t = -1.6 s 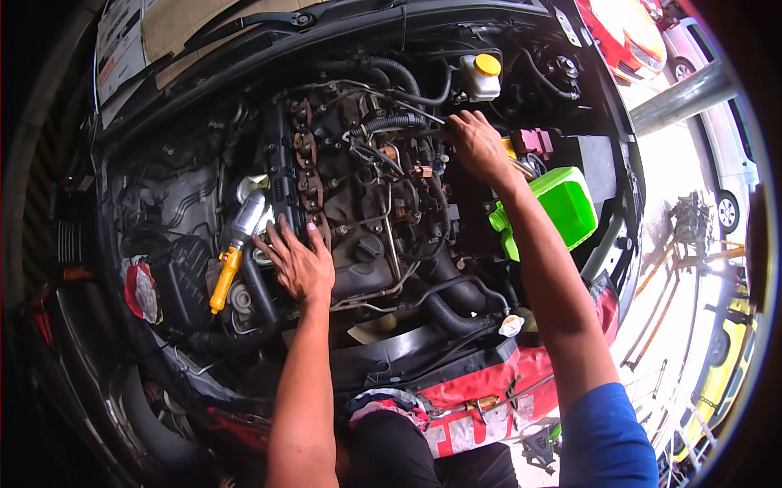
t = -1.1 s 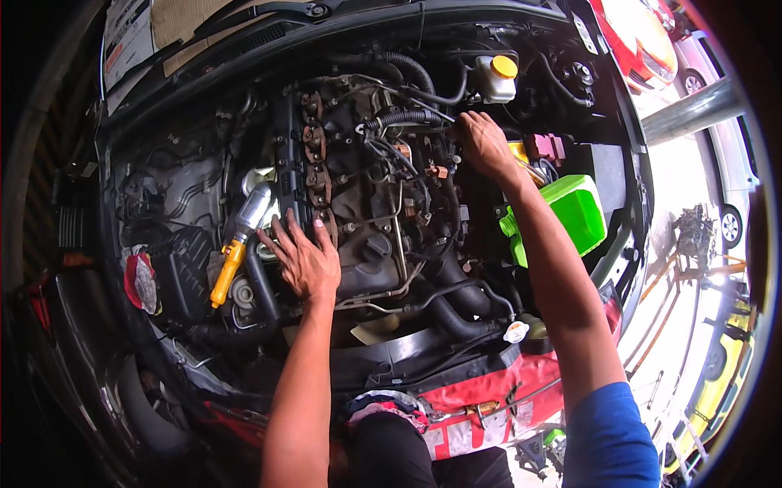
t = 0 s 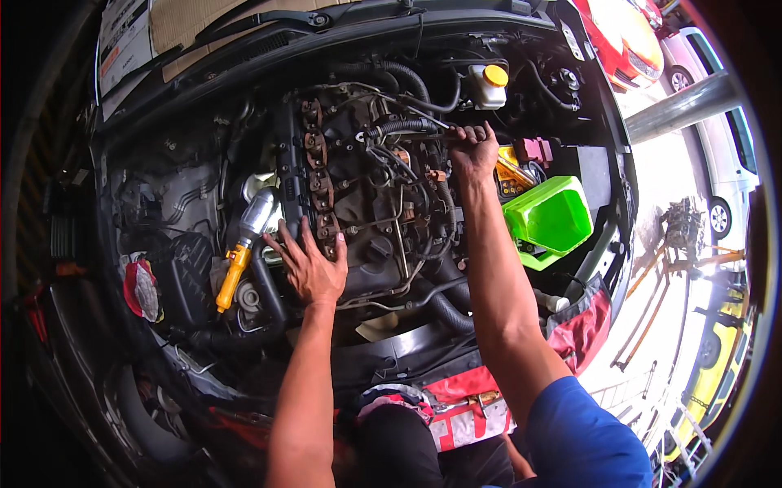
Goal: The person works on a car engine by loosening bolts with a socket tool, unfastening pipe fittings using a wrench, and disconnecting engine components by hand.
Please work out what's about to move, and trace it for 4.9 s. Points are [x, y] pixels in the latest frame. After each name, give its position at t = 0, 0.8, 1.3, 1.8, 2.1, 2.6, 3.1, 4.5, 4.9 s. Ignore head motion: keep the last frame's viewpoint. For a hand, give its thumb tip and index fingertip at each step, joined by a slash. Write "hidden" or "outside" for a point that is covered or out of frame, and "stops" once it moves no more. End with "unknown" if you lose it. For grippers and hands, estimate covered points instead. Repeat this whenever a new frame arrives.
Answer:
silver open-end wrench: [442, 137] [443, 149] [444, 154] [439, 155] [440, 156] [442, 153] [437, 150] [438, 143] [437, 137]
right hand: [484, 120]/[479, 137] [488, 137]/[481, 154] [488, 134]/[481, 149] [484, 145]/[474, 162] [484, 144]/[475, 158] [475, 149]/[460, 157] [443, 162]/[448, 156] [446, 140]/[451, 148] [445, 133]/[443, 133]

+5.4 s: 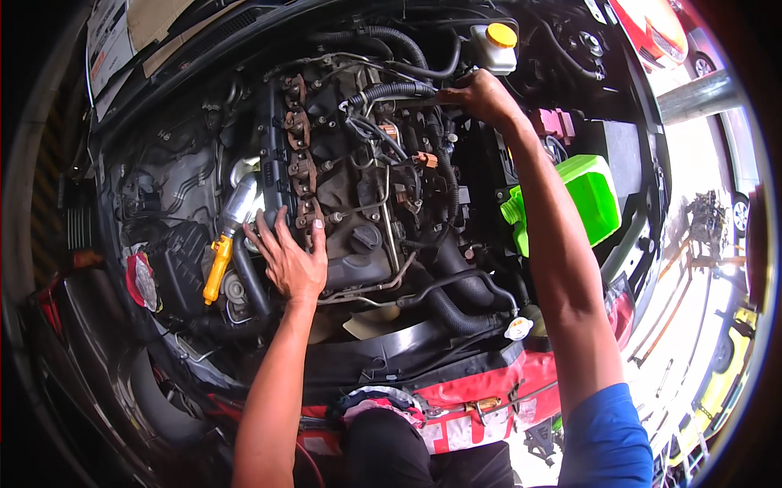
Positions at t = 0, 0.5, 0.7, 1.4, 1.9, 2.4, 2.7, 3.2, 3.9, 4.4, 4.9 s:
left hand: [317, 224]/[282, 208] [315, 226]/[280, 211] [318, 222]/[283, 208] [318, 227]/[286, 209] [311, 224]/[281, 212] [312, 225]/[283, 212] [306, 224]/[279, 210] [373, 218]/[342, 187] [384, 222]/[358, 198] [390, 223]/[361, 197] [391, 226]/[357, 199]
right hand: [438, 98]/[452, 97] [433, 112]/[449, 103] [436, 104]/[449, 98] [425, 105]/[444, 98] [452, 80]/[448, 95] [489, 74]/[478, 96] [489, 71]/[480, 94] [484, 72]/[477, 96] [485, 76]/[481, 103] [490, 75]/[485, 100] [490, 96]/[479, 120]

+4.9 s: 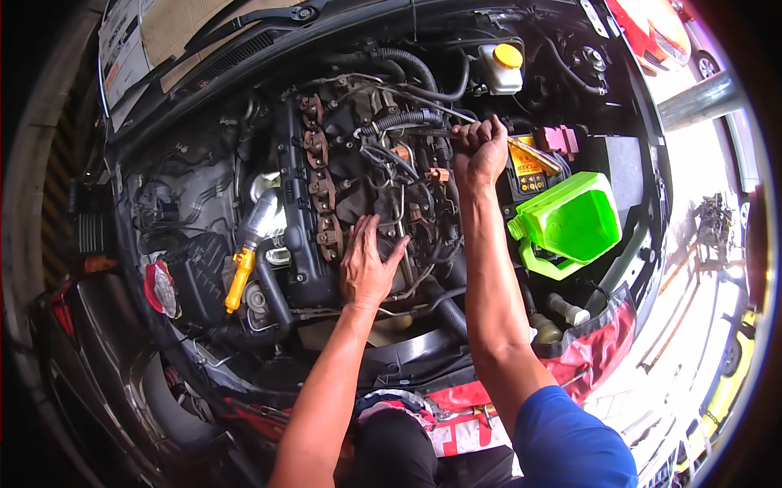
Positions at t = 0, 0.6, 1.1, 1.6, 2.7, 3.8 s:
right hand: [497, 115]/[486, 139] [499, 112]/[489, 138] [500, 122]/[488, 145] [498, 135]/[483, 158] [469, 131]/[465, 123] [448, 132]/[462, 126]

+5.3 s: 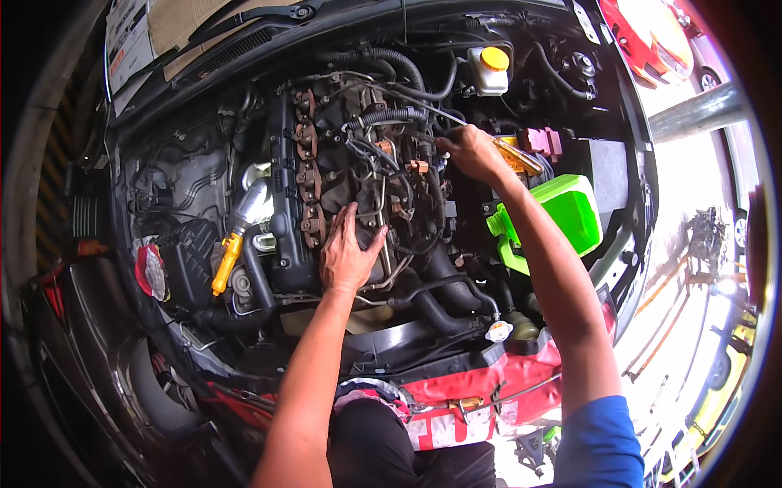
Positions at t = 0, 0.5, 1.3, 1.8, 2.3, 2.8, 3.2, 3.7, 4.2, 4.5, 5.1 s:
silver open-end wrench: [435, 143] [420, 134] [424, 132] [409, 140] [415, 134] [430, 130] [413, 146] [432, 139] [426, 125] stops
left hand: [384, 228]/[351, 202] [385, 228]/[353, 201] [374, 216]/[355, 193] [375, 260]/[355, 214] [378, 259]/[356, 211] [381, 259]/[352, 209] [376, 263]/[350, 213] [370, 262]/[349, 213] [370, 260]/[350, 212] unknown
right hand: [437, 140]/[448, 145] [424, 133]/[439, 137] [432, 139]/[428, 142] [410, 139]/[424, 157] [415, 129]/[426, 148] [438, 138]/[430, 135] [421, 143]/[423, 153] [433, 143]/[451, 152] [430, 131]/[443, 125] stops

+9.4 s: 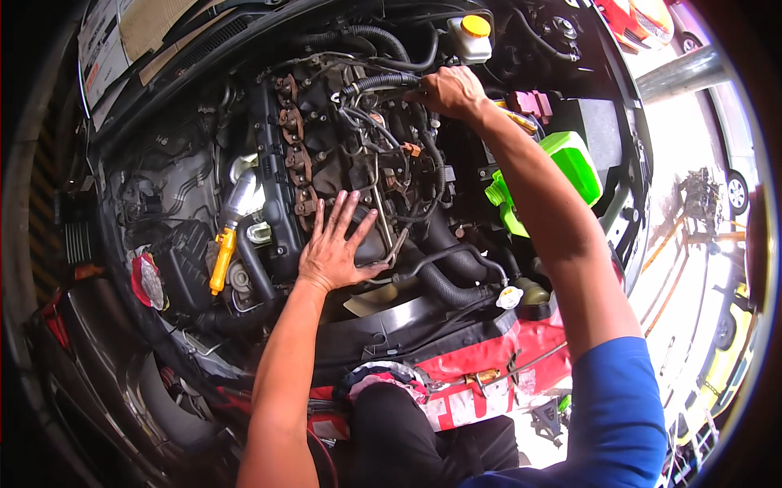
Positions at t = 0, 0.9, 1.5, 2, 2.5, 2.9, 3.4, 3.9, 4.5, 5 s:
silver open-end wrench: [413, 91] [408, 96] [416, 101] [415, 98] [462, 108] [516, 130] [606, 201] [593, 198] [613, 190] [433, 133]
green cut-open plastic jug: [552, 181] [552, 181] [552, 181] [552, 181] [552, 181] [552, 181] [560, 234] [529, 188] [537, 188] [537, 188]
left hand: [384, 268]/[376, 209] [384, 271]/[376, 213] [386, 271]/[378, 212] [386, 270]/[376, 212] [380, 266]/[372, 210] [376, 263]/[369, 209] [530, 265]/[529, 217] [506, 194]/[484, 186] [399, 215]/[365, 191] [370, 100]/[351, 78]
right hand: [406, 97]/[438, 94] [413, 102]/[439, 93] [417, 102]/[440, 94] [419, 101]/[439, 92] [464, 111]/[490, 104] [537, 150]/[552, 152] [610, 227]/[613, 238] [602, 222]/[605, 234] [617, 219]/[612, 220] [450, 135]/[458, 149]

